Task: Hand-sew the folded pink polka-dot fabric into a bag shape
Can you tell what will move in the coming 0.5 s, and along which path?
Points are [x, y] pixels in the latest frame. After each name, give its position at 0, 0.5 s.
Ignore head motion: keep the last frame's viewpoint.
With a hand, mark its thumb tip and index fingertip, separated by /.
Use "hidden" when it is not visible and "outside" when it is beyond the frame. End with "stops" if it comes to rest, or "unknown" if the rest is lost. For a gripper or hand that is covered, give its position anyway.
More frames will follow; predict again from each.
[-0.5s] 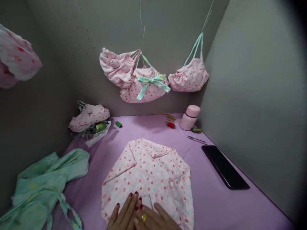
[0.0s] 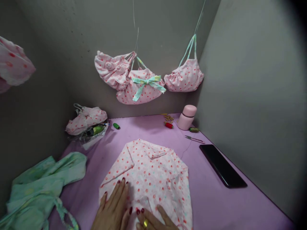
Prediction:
left hand: [124, 206]/[129, 186] [134, 177]/[130, 164]

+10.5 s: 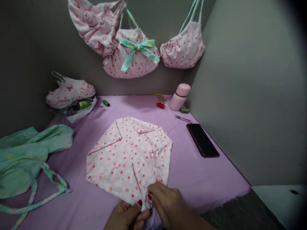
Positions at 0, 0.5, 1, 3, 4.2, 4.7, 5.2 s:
sewing needle with red thread: [147, 199] [148, 192] [148, 184] [144, 203] [143, 200] stops
left hand: [146, 199]/[145, 203] [148, 204]/[146, 210] [149, 203]/[146, 203] [142, 195]/[136, 201] [139, 195]/[138, 201] stops
right hand: [153, 200]/[148, 202] [141, 200]/[140, 205] [147, 177]/[147, 182] [150, 203]/[144, 210] [146, 201]/[145, 205] stops

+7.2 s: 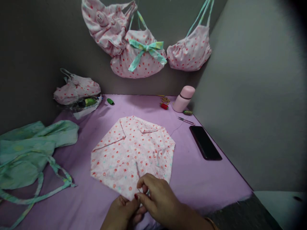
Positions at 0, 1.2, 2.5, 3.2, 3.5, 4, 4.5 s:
sewing needle with red thread: [140, 191] [170, 164] [145, 197] [144, 196] [144, 195] [142, 194] hidden
left hand: [145, 194]/[143, 204] [147, 196]/[140, 202] [142, 190]/[138, 197] [140, 191]/[140, 197] [140, 191]/[139, 198] [140, 192]/[140, 197] [143, 193]/[141, 199]
right hand: [140, 195]/[138, 190] [174, 152]/[175, 156] [150, 199]/[144, 204] [147, 197]/[145, 202] [147, 197]/[146, 202] [146, 201]/[142, 195] [140, 192]/[138, 194]

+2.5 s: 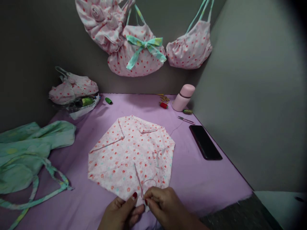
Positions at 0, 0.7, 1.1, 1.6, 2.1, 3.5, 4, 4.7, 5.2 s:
sewing needle with red thread: [144, 199] [143, 198] [143, 198] [141, 196] hidden [157, 167] [140, 198] stops
right hand: [149, 201]/[144, 207] [146, 200]/[144, 204] [146, 199]/[145, 205] [145, 203]/[141, 197] [139, 194]/[137, 197] [160, 162]/[159, 165] [146, 199]/[139, 203] [143, 198]/[141, 202] [143, 197]/[141, 201]

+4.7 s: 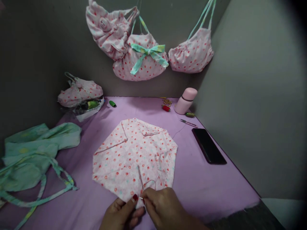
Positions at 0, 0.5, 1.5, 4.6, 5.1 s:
folded pink polka-dot fabric: [137, 161] [137, 160] hidden hidden [142, 154]
sewing needle with red thread: [141, 198] [142, 198] [135, 186] hidden hidden
right hand: [146, 200]/[144, 204] [146, 199]/[143, 204] [136, 182]/[137, 188] [168, 152]/[168, 146] [181, 154]/[178, 149]

